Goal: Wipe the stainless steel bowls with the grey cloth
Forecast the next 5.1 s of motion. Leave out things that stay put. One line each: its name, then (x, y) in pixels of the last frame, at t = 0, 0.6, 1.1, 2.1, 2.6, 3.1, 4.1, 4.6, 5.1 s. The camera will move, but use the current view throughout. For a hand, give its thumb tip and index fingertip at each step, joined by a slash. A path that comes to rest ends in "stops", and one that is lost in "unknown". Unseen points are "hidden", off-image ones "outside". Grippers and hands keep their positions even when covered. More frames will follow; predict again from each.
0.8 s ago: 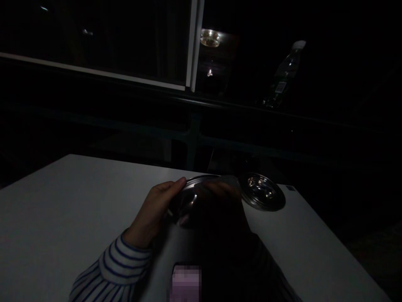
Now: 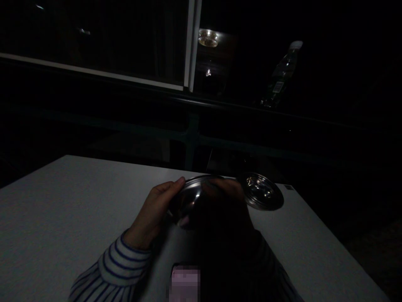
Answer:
stainless steel bowl: (197, 201) (202, 195) (201, 196) (196, 201) (201, 197) (205, 198) (198, 205) (194, 206) (200, 204)
grey cloth: (223, 186) (229, 184) (223, 184) (223, 187) (215, 189) (229, 186) (225, 188) (219, 188) (228, 188)
left hand: (186, 180)/(188, 195) (181, 179)/(192, 186) (180, 178)/(186, 186) (186, 181)/(187, 196) (190, 184)/(190, 196) (191, 187)/(197, 192) (187, 181)/(188, 194) (187, 181)/(187, 194) (184, 179)/(188, 191)
right hand: (206, 209)/(203, 188) (233, 188)/(224, 173) (224, 190)/(221, 180) (203, 207)/(201, 194) (193, 214)/(190, 200) (230, 188)/(226, 182) (204, 207)/(201, 193) (201, 208)/(198, 191) (207, 204)/(203, 190)

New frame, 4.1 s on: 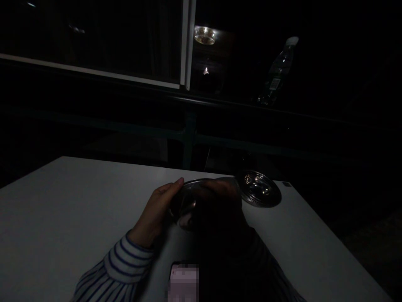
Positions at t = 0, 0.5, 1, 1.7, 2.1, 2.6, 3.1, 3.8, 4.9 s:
stainless steel bowl: (196, 204) (192, 205) (198, 203) (198, 191) (200, 199) (203, 191) (196, 200) (207, 180) (205, 198)
grey cloth: (223, 186) (217, 186) (225, 186) (221, 184) (211, 189) (231, 181) (221, 184) (222, 182) (226, 183)
left hand: (185, 180)/(186, 193) (185, 180)/(185, 193) (182, 178)/(186, 190) (173, 173)/(183, 181) (186, 180)/(190, 196) (178, 174)/(192, 180) (189, 185)/(192, 194) (192, 188)/(197, 193) (188, 185)/(191, 199)
right hand: (201, 205)/(199, 191) (199, 207)/(195, 190) (205, 202)/(201, 189) (219, 190)/(214, 181) (186, 214)/(181, 204) (234, 180)/(227, 172) (209, 200)/(203, 189) (200, 206)/(196, 191) (212, 193)/(206, 184)

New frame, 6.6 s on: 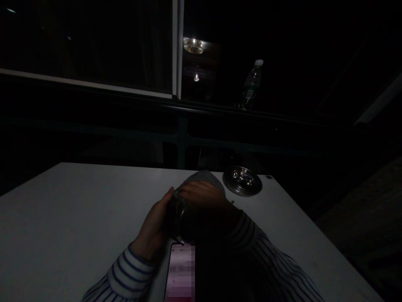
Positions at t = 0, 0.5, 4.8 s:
stainless steel bowl: (188, 215) (187, 215) (184, 192)
grey cloth: (203, 185) (201, 182) (210, 196)
left hand: (178, 191)/(185, 193) (173, 192)/(180, 195) (163, 187)/(175, 180)
right hand: (187, 203)/(178, 194) (187, 200)/(177, 192) (197, 218)/(194, 198)

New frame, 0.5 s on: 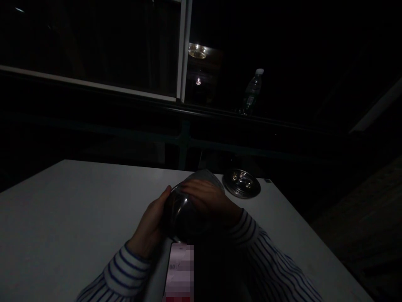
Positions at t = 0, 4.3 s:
stainless steel bowl: (189, 213) (186, 192)
grey cloth: (203, 182) (211, 196)
left hand: (176, 191)/(182, 194) (167, 186)/(178, 179)
right hand: (190, 199)/(180, 191) (198, 216)/(195, 197)

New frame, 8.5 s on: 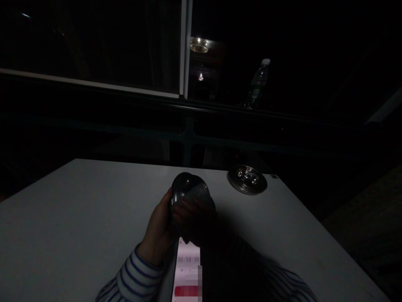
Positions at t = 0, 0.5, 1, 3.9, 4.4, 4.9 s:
grey cloth: (197, 201) (196, 195) (195, 188) (212, 206) (223, 197) (220, 197)
left hand: (178, 190)/(187, 191) (181, 192)/(191, 200) unknown

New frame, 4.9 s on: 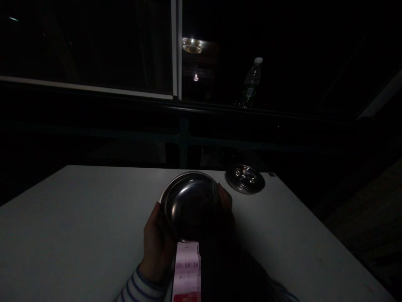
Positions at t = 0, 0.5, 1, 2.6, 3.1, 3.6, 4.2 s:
grey cloth: (217, 200) (215, 194) (206, 192) (219, 210) (201, 203) (206, 190) (195, 203)
right hand: (206, 208)/(210, 188) (212, 203)/(208, 183) (185, 211)/(182, 196) (195, 225)/(191, 210) (181, 227)/(174, 210) (206, 184)/(198, 175) (175, 233)/(166, 220)

